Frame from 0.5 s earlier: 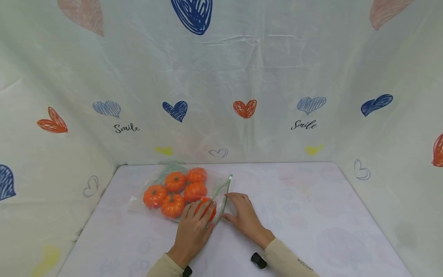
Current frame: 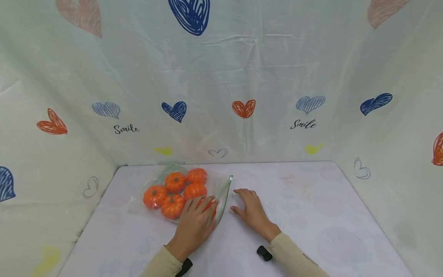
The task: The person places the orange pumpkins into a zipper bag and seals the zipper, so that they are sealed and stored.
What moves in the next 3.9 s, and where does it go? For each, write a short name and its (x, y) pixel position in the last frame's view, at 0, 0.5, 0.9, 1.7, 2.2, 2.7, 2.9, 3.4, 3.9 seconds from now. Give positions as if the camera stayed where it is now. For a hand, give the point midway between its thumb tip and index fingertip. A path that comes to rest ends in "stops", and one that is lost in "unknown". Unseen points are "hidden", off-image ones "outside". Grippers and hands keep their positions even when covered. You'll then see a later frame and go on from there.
left hand: (215, 213) (217, 184) (219, 173) (227, 176) stops
right hand: (231, 201) (235, 191) (237, 183) (233, 181) (231, 183) (228, 183) stops

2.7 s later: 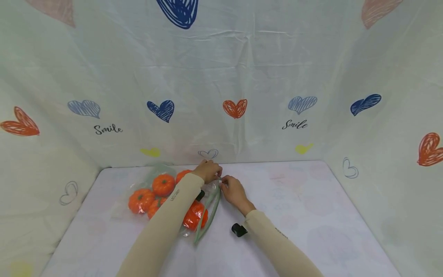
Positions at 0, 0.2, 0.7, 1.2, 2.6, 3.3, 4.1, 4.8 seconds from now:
left hand: (216, 180) (215, 181) (215, 182) (216, 179) (209, 168) (205, 166) (202, 163) (199, 162)
right hand: (219, 184) (219, 184) (218, 184) (217, 182) (213, 199) (212, 212) (212, 225) (211, 234)

